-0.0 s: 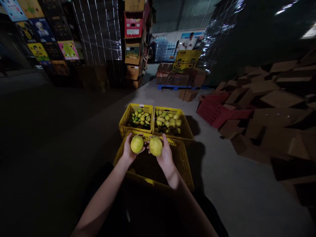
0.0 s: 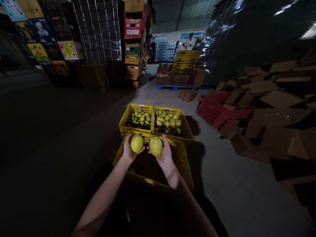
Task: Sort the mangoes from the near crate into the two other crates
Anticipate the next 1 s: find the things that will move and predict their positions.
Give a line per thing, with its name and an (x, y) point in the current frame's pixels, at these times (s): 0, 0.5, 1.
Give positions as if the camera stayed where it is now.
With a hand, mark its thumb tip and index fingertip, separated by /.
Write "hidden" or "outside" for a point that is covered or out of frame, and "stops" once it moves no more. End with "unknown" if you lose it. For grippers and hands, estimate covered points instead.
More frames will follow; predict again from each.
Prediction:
yellow mango: (137, 144) (135, 142) (126, 140)
left hand: (133, 134)/(141, 134) (132, 136)/(136, 130) (123, 136)/(125, 130)

